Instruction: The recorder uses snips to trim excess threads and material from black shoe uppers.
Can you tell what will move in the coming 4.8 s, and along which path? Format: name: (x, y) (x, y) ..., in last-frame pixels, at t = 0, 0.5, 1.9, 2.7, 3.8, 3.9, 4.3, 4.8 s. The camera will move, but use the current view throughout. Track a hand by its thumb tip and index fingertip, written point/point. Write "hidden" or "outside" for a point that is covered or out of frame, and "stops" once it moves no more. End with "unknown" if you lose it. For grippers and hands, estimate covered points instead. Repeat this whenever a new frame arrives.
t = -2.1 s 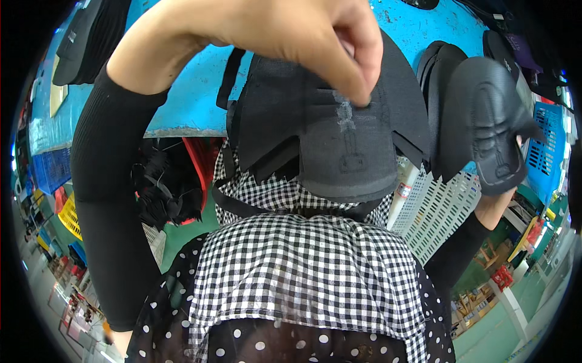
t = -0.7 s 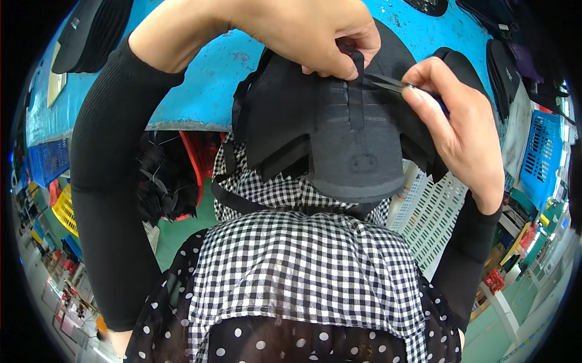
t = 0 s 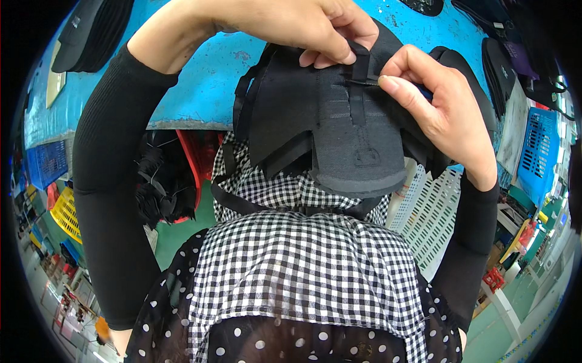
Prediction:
blue-handled thread snips: (387, 83) (409, 88) (304, 117) (496, 141) (400, 130) (401, 126) (382, 134) (375, 92)
black webbing strap: (360, 60) (363, 58) (257, 35) (354, 100) (356, 87) (358, 86) (358, 94) (351, 63)
black shoe upper: (344, 107) (344, 107) (344, 88) (455, 114) stops
left hand: (348, 60)/(343, 60) (365, 67)/(357, 67) outside (359, 104)/(356, 100) (367, 106)/(366, 105) (371, 100)/(365, 104) (368, 101)/(358, 100) (357, 73)/(343, 67)
right hand: (386, 83)/(399, 84) (386, 83)/(399, 82) (341, 117)/(349, 102) (496, 139)/(493, 125) (394, 136)/(402, 127) (396, 133)/(401, 125) (379, 137)/(389, 128) (382, 98)/(390, 89)

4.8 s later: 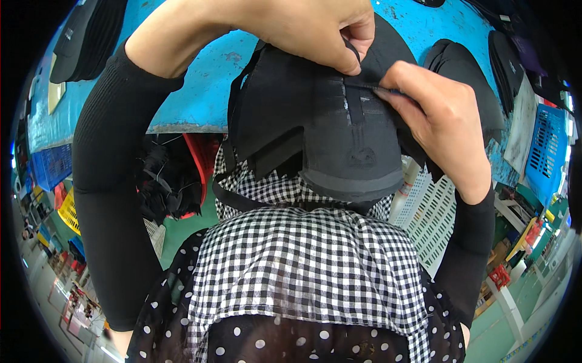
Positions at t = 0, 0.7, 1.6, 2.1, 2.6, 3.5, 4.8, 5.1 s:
blue-handled thread snips: (380, 89) (408, 88) (274, 128) (445, 134) (512, 148) (390, 106) hidden (520, 156)
black webbing strap: (352, 59) (349, 44) (329, 23) (239, 26) (359, 85) (366, 65) (215, 49) (370, 119)
black shoe upper: (338, 107) (338, 107) (340, 84) (490, 100) (473, 112) (473, 112) hidden hidden
black shoe upper: hidden hidden hidden (343, 115) (343, 115) (343, 115) (419, 43) (481, 122)
left hand: (358, 71)/(344, 64) (352, 59)/(346, 57) (338, 41)/(327, 39) outside (364, 106)/(356, 107) (356, 69)/(358, 69) outside (393, 105)/(392, 97)
right hand: (388, 96)/(396, 86) (394, 95)/(410, 82) (321, 125)/(326, 90) (506, 126)/(514, 102) (512, 147)/(506, 141) (399, 113)/(403, 107) (434, 73)/(432, 49) (523, 159)/(520, 147)

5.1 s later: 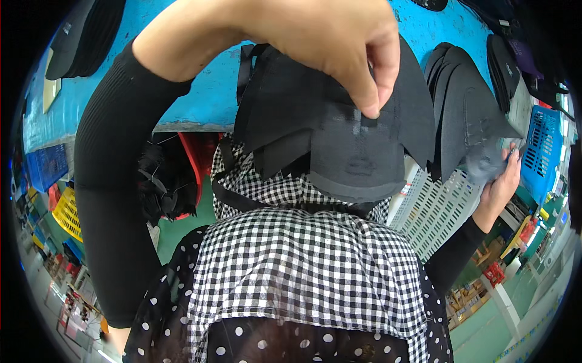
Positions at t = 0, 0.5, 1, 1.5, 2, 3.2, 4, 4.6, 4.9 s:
blue-handled thread snips: (512, 151) (421, 143) (392, 123) (399, 91) (293, 123) (388, 137) (387, 87) (326, 121) (365, 112)
black webbing strap: (369, 113) (354, 122) (371, 69) (370, 60) (261, 4) (361, 103) (361, 62) (250, 20) (392, 61)
black shoe upper: (473, 118) (467, 98) (467, 98) (467, 98) (467, 98) hidden hidden hidden hidden
black shoe upper: (344, 118) (344, 118) (344, 118) (344, 118) (345, 91) (464, 94) (464, 94) (464, 94) hidden
black shoe upper: hidden hidden hidden hidden hidden (338, 112) (338, 112) (346, 87) (492, 107)
left hand: (392, 100)/(390, 93) (352, 121)/(351, 108) (363, 78)/(359, 75) (363, 71)/(356, 72) outside (360, 91)/(357, 76) (371, 82)/(362, 74) outside (392, 41)/(384, 47)
right hand: (516, 153)/(512, 142) (411, 145)/(415, 139) (390, 126)/(398, 119) (381, 95)/(401, 89) (340, 118)/(337, 91) (391, 140)/(397, 131) (383, 92)/(398, 85) (355, 121)/(356, 96) (514, 140)/(516, 119)

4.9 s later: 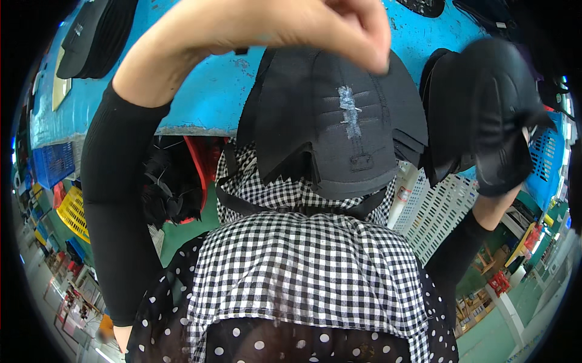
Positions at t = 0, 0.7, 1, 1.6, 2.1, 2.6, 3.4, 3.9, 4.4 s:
blue-handled thread snips: (362, 120) (445, 107) (402, 122) (378, 91) (378, 83) (301, 106) (511, 136) (426, 89) (382, 140)
black webbing strap: (382, 69) (347, 98) (349, 101) (341, 63) (336, 53) (236, 32) (349, 95) (344, 105) (344, 107)
black shoe upper: (491, 113) (459, 84) (459, 84) (459, 84) (459, 84) (459, 84) hidden hidden hidden
black shoe upper: (338, 111) (338, 111) (338, 111) (338, 111) (338, 111) (341, 91) (464, 91) stops
left hand: (380, 51)/(374, 56) (356, 113)/(351, 112) (346, 111)/(345, 105) (349, 76)/(341, 73) (340, 67)/(340, 61) outside (353, 106)/(349, 102) (342, 130)/(340, 124) (341, 118)/(339, 114)
right hand: (514, 146)/(516, 124) (438, 110)/(438, 102) (397, 124)/(400, 116) (385, 100)/(390, 87) (377, 90)/(393, 79) (335, 111)/(339, 91) (503, 138)/(502, 119) (416, 92)/(411, 87) (382, 144)/(385, 133)

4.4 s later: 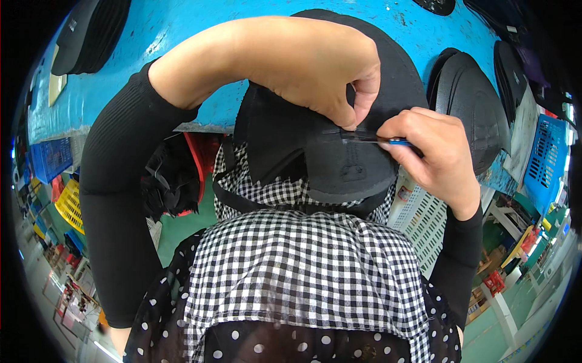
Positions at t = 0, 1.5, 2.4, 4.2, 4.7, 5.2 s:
blue-handled thread snips: (387, 141) (380, 104) (518, 159) (398, 100) (301, 123) (270, 102)
black webbing strap: (350, 104) (336, 45) (354, 98) (337, 35) (278, 2) (256, 126)
black shoe upper: hidden hidden (339, 120) (339, 120) (341, 85) (339, 81)
left hand: (346, 116)/(345, 111) (340, 64)/(340, 56) (379, 118)/(369, 111) (351, 57)/(345, 58) (285, 5)/(283, 8) (254, 122)/(230, 123)
right hand: (387, 145)/(391, 134) (372, 116)/(379, 94) (521, 157)/(517, 145) (385, 109)/(394, 93) (334, 127)/(339, 111) (310, 109)/(313, 102)

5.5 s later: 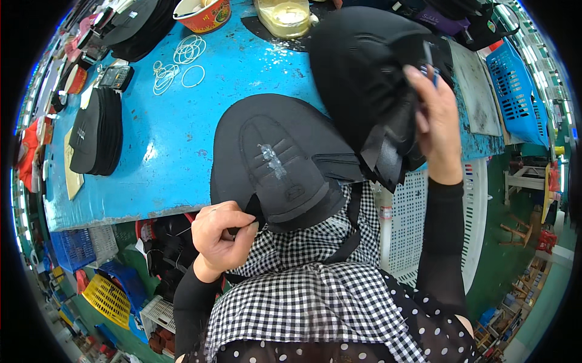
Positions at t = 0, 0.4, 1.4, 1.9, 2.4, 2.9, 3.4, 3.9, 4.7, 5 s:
blue-handled thread snips: (431, 71) (456, 97) (401, 74) (398, 74) (399, 80) (402, 76) hidden hidden (396, 86) hidden
black webbing strap: (250, 216) (265, 246) hidden hidden hidden hidden hidden hidden hidden (263, 159)
black shoe upper: (377, 86) (394, 121) stops
left hand: (252, 221)/(247, 222) (278, 229)/(282, 231) (406, 298)/(405, 285) (397, 283)/(392, 272) (384, 284)/(377, 277) (303, 306)/(297, 299) (302, 289)/(294, 286) (275, 273)/(268, 274) (230, 226)/(223, 236) (244, 157)/(239, 158)
right hand: (410, 70)/(410, 84) (437, 89)/(434, 74) (393, 72)/(391, 57) (391, 73)/(390, 57) (394, 80)/(393, 66) (393, 75)/(392, 59) (392, 81)/(392, 68) (390, 79)/(390, 66) (389, 86)/(388, 69) (439, 92)/(425, 81)

